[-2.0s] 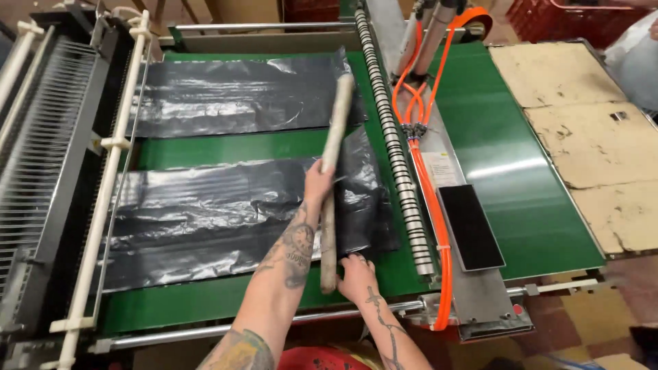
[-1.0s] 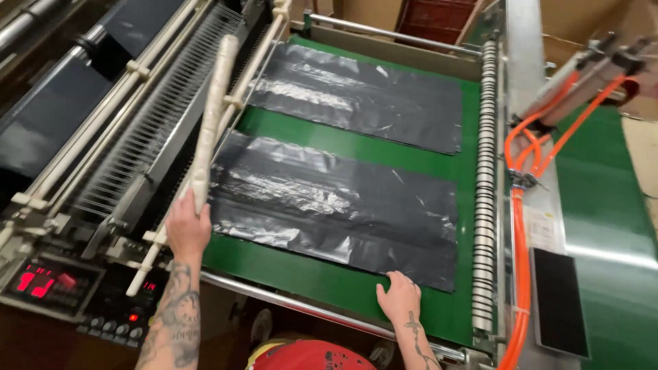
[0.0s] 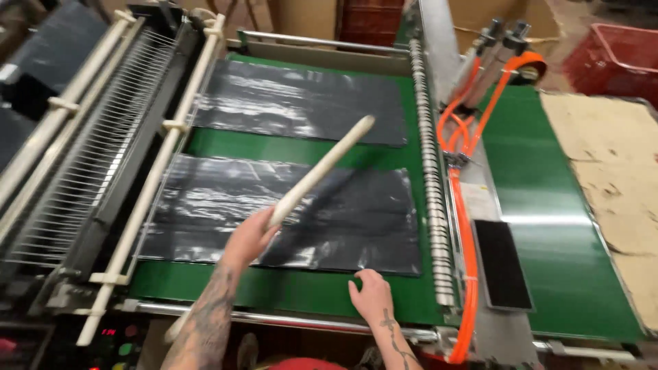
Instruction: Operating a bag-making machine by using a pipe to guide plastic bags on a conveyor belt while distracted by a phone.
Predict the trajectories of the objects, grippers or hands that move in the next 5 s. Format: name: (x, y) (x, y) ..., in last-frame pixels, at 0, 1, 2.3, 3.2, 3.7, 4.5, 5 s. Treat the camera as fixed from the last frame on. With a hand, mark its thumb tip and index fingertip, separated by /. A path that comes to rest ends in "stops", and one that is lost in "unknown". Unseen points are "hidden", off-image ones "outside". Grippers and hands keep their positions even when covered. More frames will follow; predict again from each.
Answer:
long off-white pipe: (278, 214) (214, 188) (171, 258) (194, 257) (188, 261) (176, 270) (230, 188)
smartphone: (502, 264) (502, 264) (502, 264) (502, 264) (502, 264) (499, 279) (495, 278)
left hand: (278, 227)/(278, 208) (221, 202)/(212, 192) (183, 282)/(159, 271) (192, 302)/(176, 282) unknown
right hand: (352, 282)/(357, 276) (351, 283)/(358, 275) (351, 283)/(359, 266) (435, 309)/(428, 314) (487, 308)/(502, 275) (521, 292)/(515, 274) (506, 293)/(515, 273)

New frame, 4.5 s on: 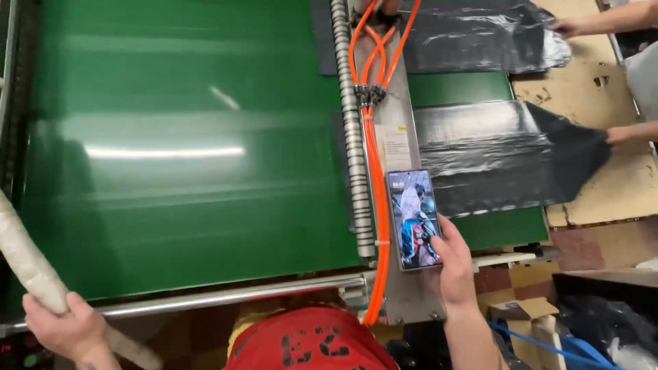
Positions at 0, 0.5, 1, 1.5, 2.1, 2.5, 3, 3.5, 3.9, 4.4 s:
long off-white pipe: (36, 275) (87, 153) (298, 133) (112, 235) (88, 255) (76, 260) (236, 138) (247, 162) (100, 232) (64, 205)
left hand: (73, 293)/(29, 291) (108, 171)/(92, 171) (301, 123)/(293, 112) (128, 262)/(100, 243) (113, 277)/(76, 265) (101, 277)/(61, 271) (227, 138)/(218, 125) (256, 152)/(247, 135) (123, 264)/(91, 248) (64, 193)/(65, 186)
right hand: (433, 234)/(431, 210) (419, 237)/(431, 209) (408, 232)/(415, 181) (421, 260)/(427, 202) (413, 262)/(422, 204) (418, 285)/(436, 226) (396, 290)/(409, 241) (414, 288)/(439, 242) (424, 284)/(443, 241) (419, 284)/(439, 251)

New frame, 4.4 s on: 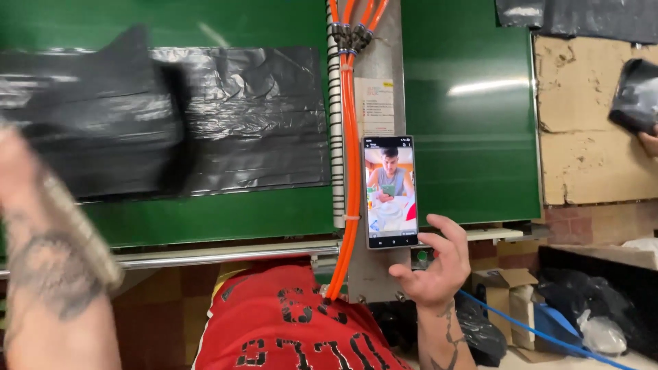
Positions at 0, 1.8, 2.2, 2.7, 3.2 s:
long off-white pipe: (21, 154) (104, 100) (295, 92) (49, 176) (25, 226)
left hand: (18, 142)/(20, 133) (119, 43)/(72, 51) (301, 83)/(292, 64) (79, 213)/(37, 190) (15, 186)/outside
right hand: (393, 271)/(421, 235) (398, 262)/(424, 232) (392, 264)/(414, 241) (395, 268)/(419, 239) (362, 257)/(403, 198)

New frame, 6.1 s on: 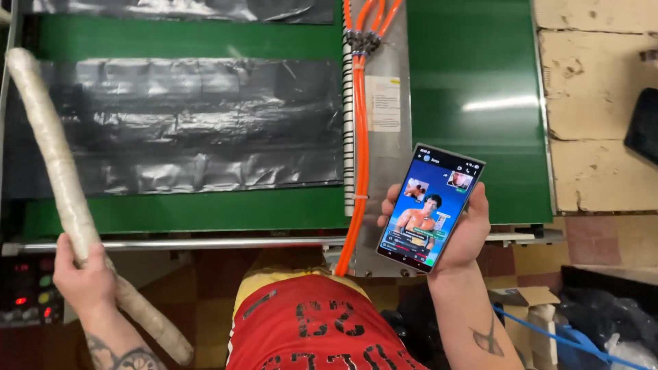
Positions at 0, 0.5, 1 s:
long off-white pipe: (76, 221) (56, 129) (305, 71)
smartphone: (431, 209) (403, 204) (354, 197)
left hand: (95, 245)/(64, 237) (64, 96)/(50, 108) (307, 83)/(300, 65)
right hand: (476, 185)/(405, 177) (463, 183)/(381, 177) (438, 214)/(356, 174)

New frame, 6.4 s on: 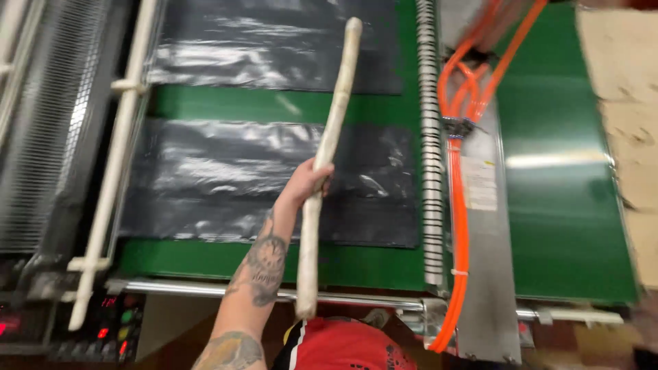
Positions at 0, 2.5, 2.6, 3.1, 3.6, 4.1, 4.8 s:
long off-white pipe: (322, 170) (204, 238) (197, 228) (239, 137) (360, 153) (220, 229) (193, 243)
smartphone: hidden hidden hidden hidden (565, 291) (502, 247) (487, 247)
left hand: (333, 168)/(330, 164) (216, 263)/(192, 249) (210, 258)/(184, 245) (255, 143)/(234, 130) (366, 150)/(366, 147) (230, 261)/(212, 240) (215, 270)/(187, 260)

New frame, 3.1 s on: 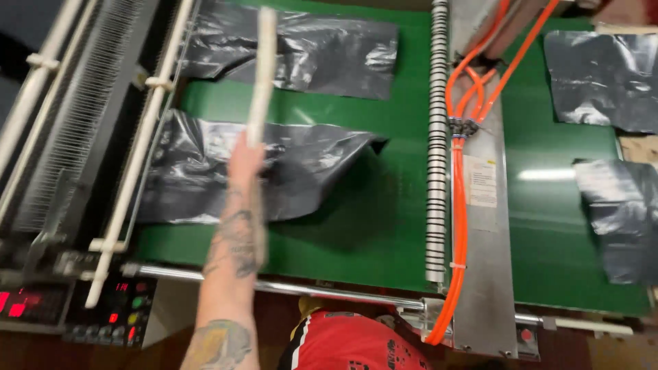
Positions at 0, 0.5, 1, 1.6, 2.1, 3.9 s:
long off-white pipe: (254, 139) (368, 159) (231, 223) (206, 234) (174, 208) (213, 180)
smartphone: hidden (556, 289) (500, 250) (485, 250) stops
left hand: (269, 145)/(250, 132) (374, 156)/(374, 153) (238, 253)/(223, 233) (224, 261)/(199, 250) (191, 160)/(182, 163) (245, 150)/(231, 136)

